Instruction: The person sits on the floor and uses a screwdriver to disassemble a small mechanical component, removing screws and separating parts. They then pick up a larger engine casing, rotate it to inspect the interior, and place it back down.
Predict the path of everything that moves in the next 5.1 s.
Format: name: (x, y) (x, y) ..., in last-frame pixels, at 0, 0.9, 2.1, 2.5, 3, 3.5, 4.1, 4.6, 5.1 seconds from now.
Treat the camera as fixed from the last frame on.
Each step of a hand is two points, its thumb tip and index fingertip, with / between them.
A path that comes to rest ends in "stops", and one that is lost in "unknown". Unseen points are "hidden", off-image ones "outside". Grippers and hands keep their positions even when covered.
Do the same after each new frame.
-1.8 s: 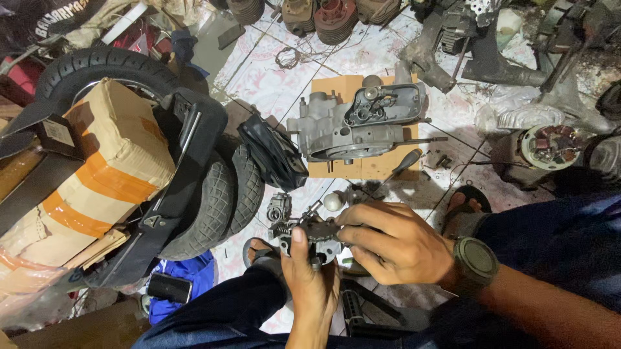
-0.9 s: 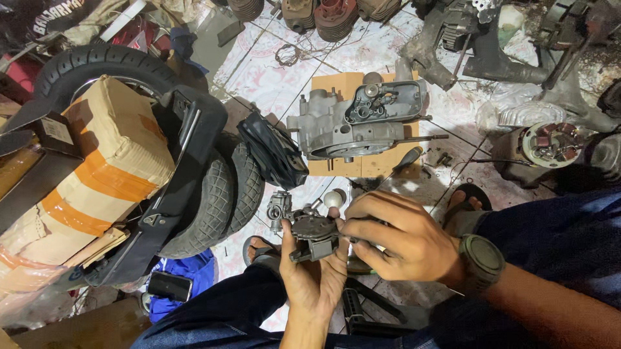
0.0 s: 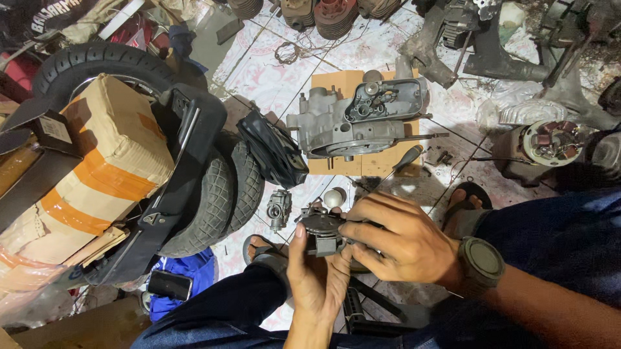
left hand: (301, 228)/(321, 208) (301, 229)/(318, 211) (290, 229)/(317, 205) (286, 225)/(313, 206) (293, 233)/(302, 219) (288, 234)/(298, 218) (297, 233)/(294, 221) (279, 233)/(299, 215) (284, 233)/(295, 219)
right hand: (348, 241)/(343, 231) (349, 238)/(345, 231) (346, 243)/(338, 231) (349, 241)/(340, 228) (344, 249)/(339, 235) (346, 247)/(344, 236) (343, 245)/(337, 235) (356, 227)/(354, 221) (341, 248)/(342, 238)

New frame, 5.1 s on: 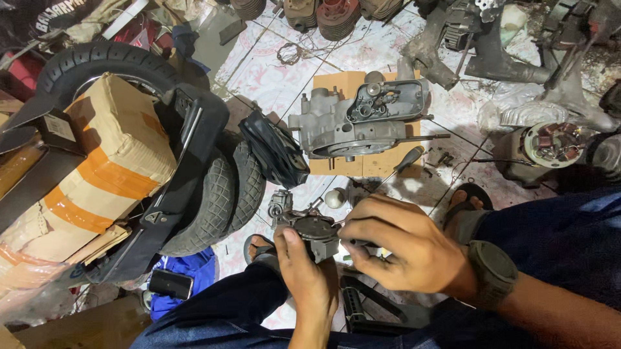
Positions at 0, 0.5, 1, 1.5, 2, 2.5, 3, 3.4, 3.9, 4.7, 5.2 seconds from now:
left hand: (286, 233)/(298, 219) (303, 238)/(279, 227) (302, 239)/(278, 229) (298, 239)/(288, 228) (272, 235)/(302, 214) (281, 226)/(312, 206) (289, 226)/(320, 206) (290, 227)/(323, 210) (292, 226)/(326, 207) (294, 234)/(284, 218) (299, 236)/(272, 222)

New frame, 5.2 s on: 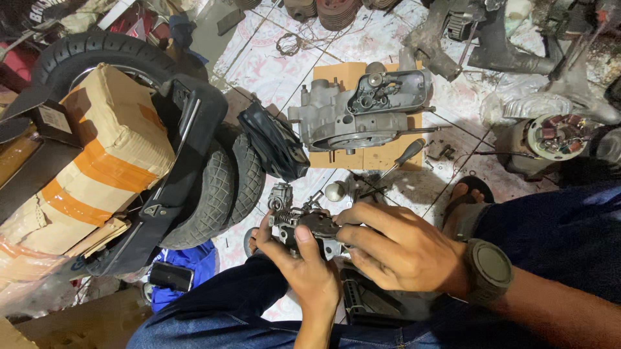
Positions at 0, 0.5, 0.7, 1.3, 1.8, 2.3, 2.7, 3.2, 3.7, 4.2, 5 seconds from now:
left hand: (299, 231)/(272, 216) (303, 231)/(267, 221) (310, 233)/(266, 226) (310, 230)/(272, 222) (295, 232)/(270, 221) (291, 236)/(265, 226) (300, 239)/(269, 232) (295, 233)/(282, 202) (304, 237)/(279, 217) (315, 243)/(289, 226) (292, 247)/(262, 227)
right hand: (349, 249)/(342, 238) (347, 248)/(340, 240) (345, 249)/(337, 238) (344, 246)/(337, 236) (356, 234)/(347, 218) (350, 258)/(344, 240) (347, 256)/(342, 245) (354, 239)/(345, 230) (356, 238)/(350, 229) (355, 237)/(351, 232) (362, 237)/(354, 228)

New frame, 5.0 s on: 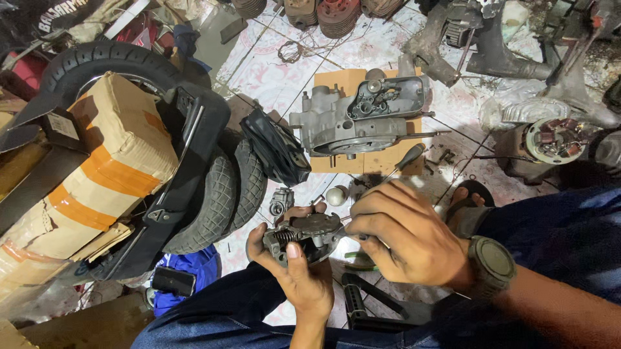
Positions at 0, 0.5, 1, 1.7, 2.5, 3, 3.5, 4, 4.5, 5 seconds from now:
left hand: (293, 248)/(263, 229) (302, 251)/(275, 231) (285, 251)/(258, 230) (314, 245)/(285, 229) (300, 257)/(263, 240) (313, 245)/(286, 232) (307, 245)/(275, 230) (289, 246)/(267, 225) (286, 240)/(268, 218) (283, 238)/(279, 211)
right hand: (360, 237)/(352, 228) (356, 242)/(350, 232) (364, 213)/(361, 211) (348, 242)/(346, 231) (366, 210)/(363, 201) (352, 246)/(343, 235) (357, 226)/(352, 222) (361, 242)/(347, 227) (358, 212)/(356, 213) (360, 247)/(347, 233)

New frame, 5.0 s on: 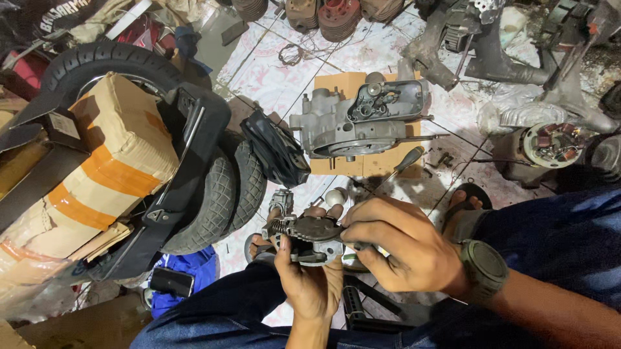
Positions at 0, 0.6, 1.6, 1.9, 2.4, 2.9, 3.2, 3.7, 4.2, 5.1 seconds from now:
left hand: (283, 240)/(279, 213) (305, 245)/(279, 222) (286, 240)/(281, 215) (298, 242)/(280, 217) (264, 240)/(277, 211) (284, 235)/(296, 209) (290, 233)/(314, 211) (291, 232)/(314, 211) (289, 243)/(269, 219) (296, 238)/(268, 220)
right hand: (360, 249)/(347, 235) (351, 250)/(343, 239) (352, 255)/(340, 240) (349, 253)/(342, 239) (357, 212)/(355, 209) (350, 259)/(342, 241) (351, 253)/(348, 238) (345, 262)/(342, 246) (347, 255)/(346, 242) (351, 239)/(347, 230)

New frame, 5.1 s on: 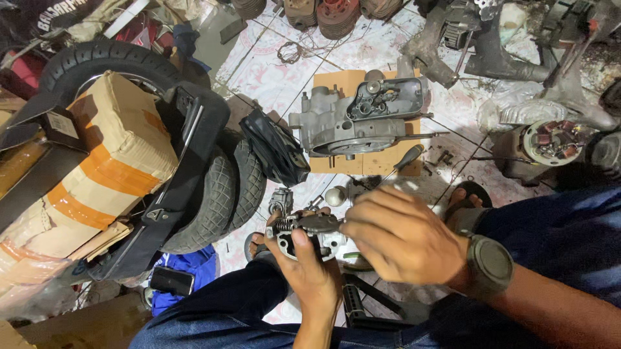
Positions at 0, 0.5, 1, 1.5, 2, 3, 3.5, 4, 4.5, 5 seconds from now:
small grey metal gear selector housing: (309, 235) (318, 238) (317, 238) (320, 240) (321, 239) (323, 237) (323, 241) (323, 241) stops
thin flat grey abrasive strip: hidden (365, 231) (372, 256) (371, 255) (356, 216) (340, 220) (340, 214) (341, 214) (345, 218) (355, 210)
left hand: (296, 236)/(268, 218) (302, 223)/(297, 210) (304, 224)/(300, 211) (306, 226)/(304, 210) (299, 228)/(306, 209) (308, 223)/(326, 206) (306, 226)/(325, 215) (309, 226)/(325, 217) (311, 226)/(328, 223) (313, 236)/(328, 213)
right hand: (352, 237)/(348, 228) (352, 227)/(347, 221) (347, 241)/(349, 239) (344, 239)/(343, 234) (351, 218)/(353, 214) (348, 238)/(340, 232) (359, 258)/(339, 248) (365, 289)/(339, 260) (349, 279)/(343, 269) (365, 239)/(347, 225)

